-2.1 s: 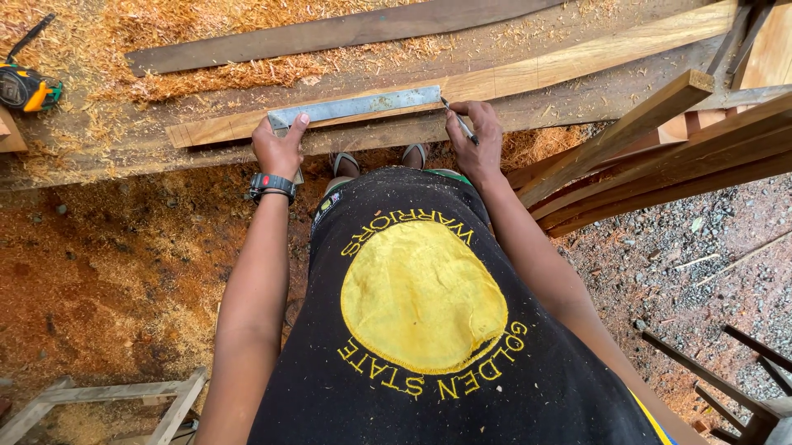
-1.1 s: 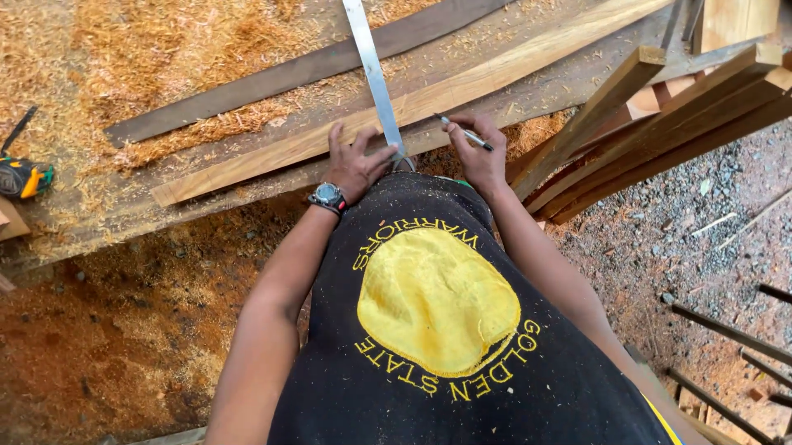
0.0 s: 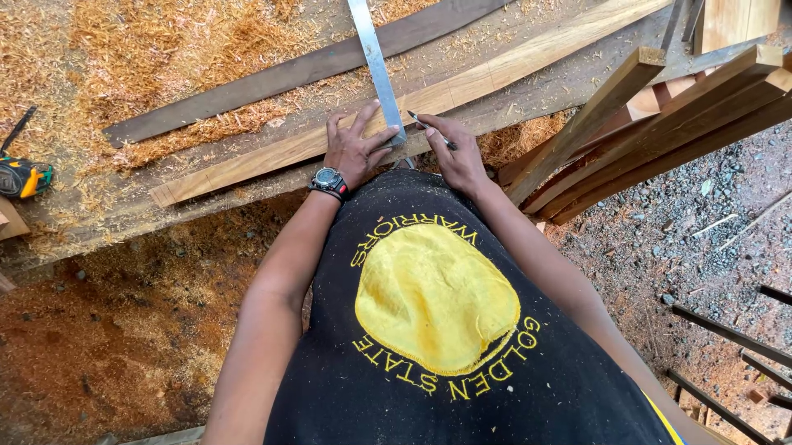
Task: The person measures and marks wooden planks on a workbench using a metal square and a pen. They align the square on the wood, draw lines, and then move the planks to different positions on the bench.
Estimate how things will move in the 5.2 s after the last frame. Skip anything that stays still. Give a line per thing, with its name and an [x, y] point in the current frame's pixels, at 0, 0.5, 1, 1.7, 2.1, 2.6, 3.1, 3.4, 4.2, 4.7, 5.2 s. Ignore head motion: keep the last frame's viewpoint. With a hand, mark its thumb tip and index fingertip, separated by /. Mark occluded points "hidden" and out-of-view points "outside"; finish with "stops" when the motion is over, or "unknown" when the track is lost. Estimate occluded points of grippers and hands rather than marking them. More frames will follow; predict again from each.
metal try square: [376, 67] [376, 67] [376, 67] [375, 66] [375, 65] [376, 65] [375, 65] [376, 66] [375, 64] [365, 62] [239, 153]
pen: [432, 130] [429, 130] [427, 130] [427, 129] [427, 130] [426, 129] [422, 129] [423, 129] [422, 126] [457, 125] [461, 78]
long curved light wooden plank: [421, 101] [421, 101] [421, 101] [421, 101] [421, 101] [421, 101] [421, 101] [421, 101] [421, 101] [421, 101] [405, 111]
left hand: [390, 146]/[400, 127] [391, 146]/[398, 128] [391, 145]/[398, 127] [390, 145]/[398, 129] [389, 145]/[397, 129] [390, 146]/[397, 130] [388, 146]/[396, 130] [388, 146]/[397, 129] [388, 147]/[395, 131] [376, 146]/[375, 130] [223, 233]/[251, 222]
right hand: [431, 129]/[416, 116] [427, 131]/[413, 117] [425, 130]/[411, 117] [425, 129]/[412, 117] [424, 128]/[411, 116] [425, 128]/[411, 116] [422, 128]/[409, 117] [419, 129]/[406, 119] [417, 124]/[404, 115] [448, 123]/[434, 112] [437, 107]/[430, 95]

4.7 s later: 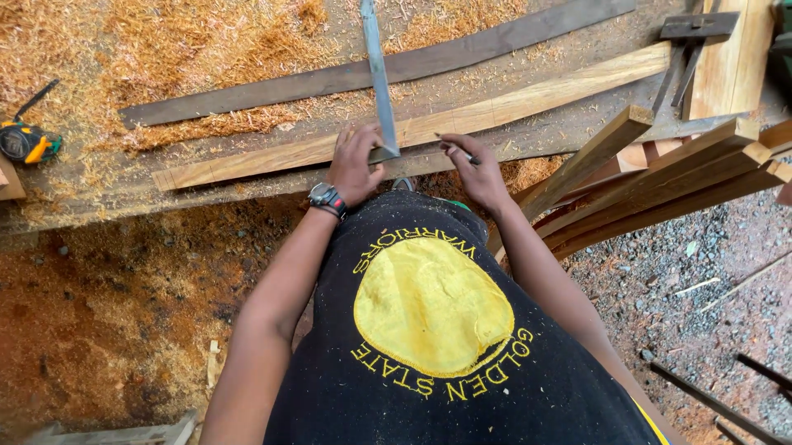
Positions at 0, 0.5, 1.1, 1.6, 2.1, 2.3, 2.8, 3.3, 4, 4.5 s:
metal try square: [379, 79] [246, 145] [180, 257] [208, 295] [166, 272] [168, 223] [139, 229] [37, 363] [176, 303] [134, 226]
pen: [457, 148] [466, 106] [416, 100] [414, 85] [400, 91] [372, 107] [407, 109] [417, 97] [364, 99] [373, 81]
long curved light wooden plank: [423, 129] [410, 129] [402, 135] [414, 122] [365, 136] [324, 162] [323, 170] [355, 154] [315, 152] [308, 153]
left hand: [378, 159]/[379, 143] [216, 220]/[246, 213] [199, 305]/[212, 292] [262, 320]/[255, 315] [221, 242]/[221, 224] [226, 192]/[233, 178] [202, 194]/[228, 209] [47, 310]/[74, 299] [209, 277]/[227, 277] [171, 200]/[192, 201]
right hand: [449, 146]/[437, 134] [441, 129]/[436, 117] [407, 154]/[401, 120] [419, 137]/[409, 110] [395, 153]/[387, 120] [375, 175]/[360, 139] [401, 176]/[387, 136] [419, 166]/[398, 127] [380, 155]/[370, 120] [380, 161]/[370, 119]

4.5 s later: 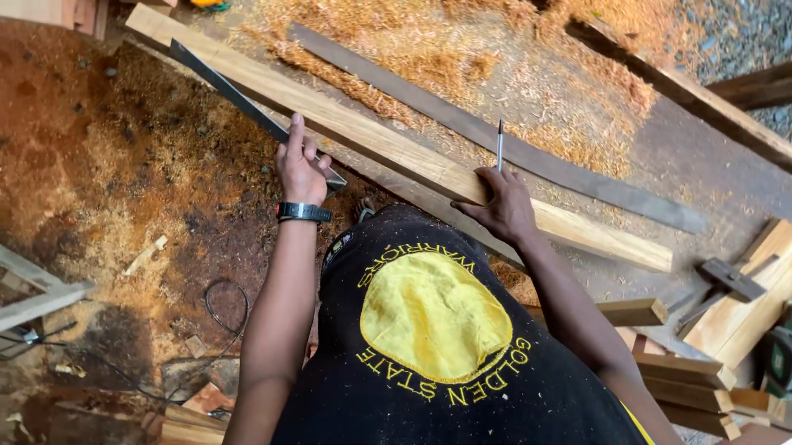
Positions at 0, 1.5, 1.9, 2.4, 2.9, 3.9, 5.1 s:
metal try square: [251, 111] outside [417, 126] [314, 77] [328, 78] [435, 121] [428, 133]
pen: [500, 147] [510, 65] [578, 160] [498, 161] [506, 175] [469, 264] [436, 210]
long curved light wooden plank: [415, 159] outside [471, 116] [433, 165] [413, 166] [428, 172] [435, 172]
left hand: [295, 115]/[304, 126] outside [405, 118]/[415, 103] [398, 142]/[402, 131] [333, 89]/[341, 119] [394, 183]/[402, 176] [393, 183]/[410, 173]
right hand: [458, 205]/[475, 170] [398, 74]/[483, 24] [512, 154]/[554, 121] [469, 193]/[479, 178] [460, 202]/[480, 176] [477, 247]/[468, 224] [430, 201]/[426, 194]

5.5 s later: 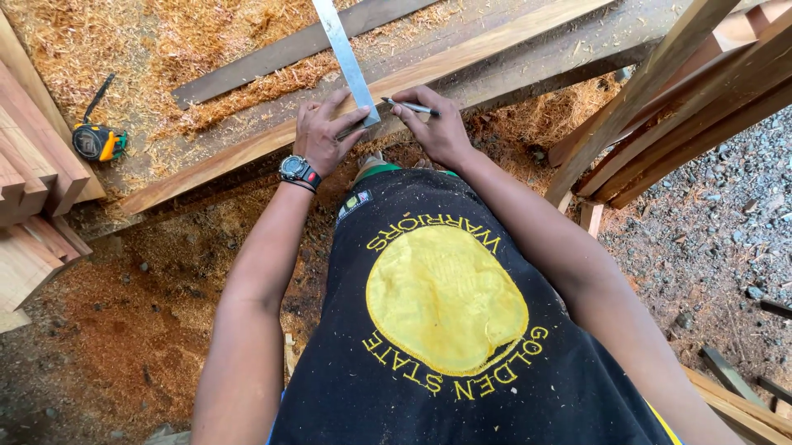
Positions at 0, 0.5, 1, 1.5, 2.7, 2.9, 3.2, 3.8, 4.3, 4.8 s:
metal try square: [345, 56] [345, 62] [354, 72] [353, 75] [364, 70] [386, 64] [393, 62] [394, 62] [393, 60] [391, 53]
pen: [412, 108] [407, 108] [413, 102] [403, 112] [440, 121] [457, 116] [457, 108] [448, 104] [446, 102] [452, 109]
left hand: [365, 132]/[369, 109] [365, 134]/[368, 111] [368, 136]/[368, 111] [366, 136]/[367, 110] [380, 131]/[379, 106] [396, 122]/[397, 98] [403, 119]/[406, 95] stops
right hand: [393, 110]/[393, 102] [388, 103]/[388, 99] [396, 98]/[395, 94] [389, 106]/[386, 103] [425, 113]/[421, 111] [443, 107]/[438, 103] [445, 96]/[438, 91] [436, 92]/[427, 87] [435, 92]/[427, 87] [440, 98]/[431, 98]

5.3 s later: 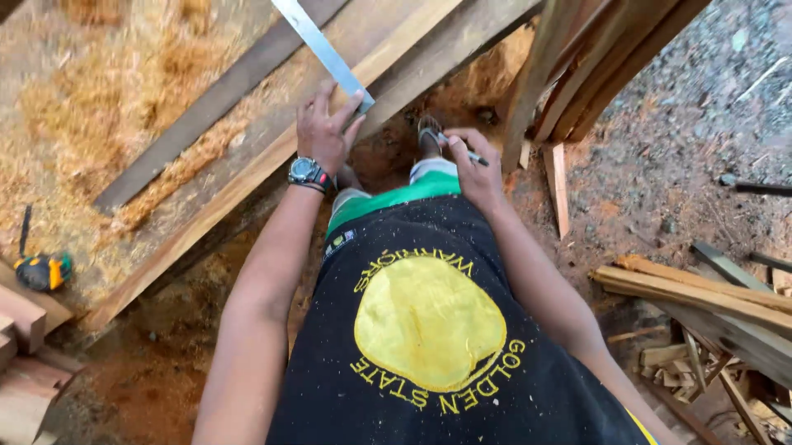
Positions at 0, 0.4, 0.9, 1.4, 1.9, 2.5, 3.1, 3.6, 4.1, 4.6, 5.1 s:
metal try square: [322, 47] outside outside [418, 0] [418, 0] outside outside outside outside outside outside
pen: [460, 148] [543, 83] [564, 46] [561, 38] [502, 8] [487, 11] [545, 13] outside outside outside outside
left hand: [362, 113]/[361, 91] [437, 53]/[438, 21] [436, 53]/[437, 20] [437, 50]/[437, 18] [433, 50]/[435, 17] [436, 46]/[437, 14] [465, 20]/outside [467, 21]/outside [469, 20]/outside stops
right hand: [453, 133]/[444, 133] [529, 70]/[516, 70] [550, 36]/[536, 40] [548, 30]/[534, 36] [490, 3]/outside [474, 6]/[462, 4] [535, 5]/[525, 2] outside outside outside outside

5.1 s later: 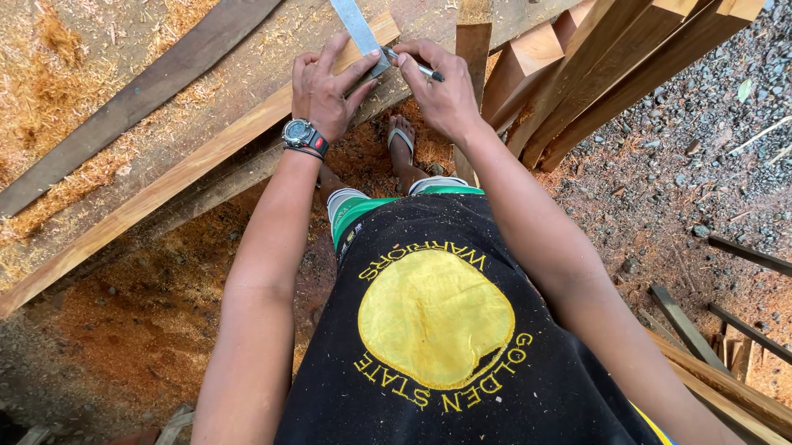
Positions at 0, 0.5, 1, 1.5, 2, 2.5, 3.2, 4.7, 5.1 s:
metal try square: [356, 25] [211, 13] [88, 31] stops
pen: [416, 66] [522, 90] [506, 51] [567, 223] hidden hidden [592, 231] [535, 33] [354, 75]
long curved light wooden plank: [200, 161] [200, 161] [200, 161] [200, 161] [200, 161] [200, 161] [192, 168] [43, 13] outside
curved wooden plank: [473, 59] [473, 59] [464, 109] [517, 209] [598, 372] [560, 367] [522, 257] [456, 84] [424, 79]
left hand: [376, 81]/[378, 52] [228, 57]/[217, 44] [92, 77]/[59, 71] [201, 153]/[195, 140] [413, 256]/[431, 200] [443, 290]/[457, 252] [214, 176]/[198, 151] outside outside
right hand: [400, 57]/[394, 54] [529, 73]/[504, 59] [445, 52]/[497, 28] [533, 194]/[575, 196] outside outside [611, 313]/[575, 236] [475, 27]/[509, 4] [317, 136]/[343, 63]

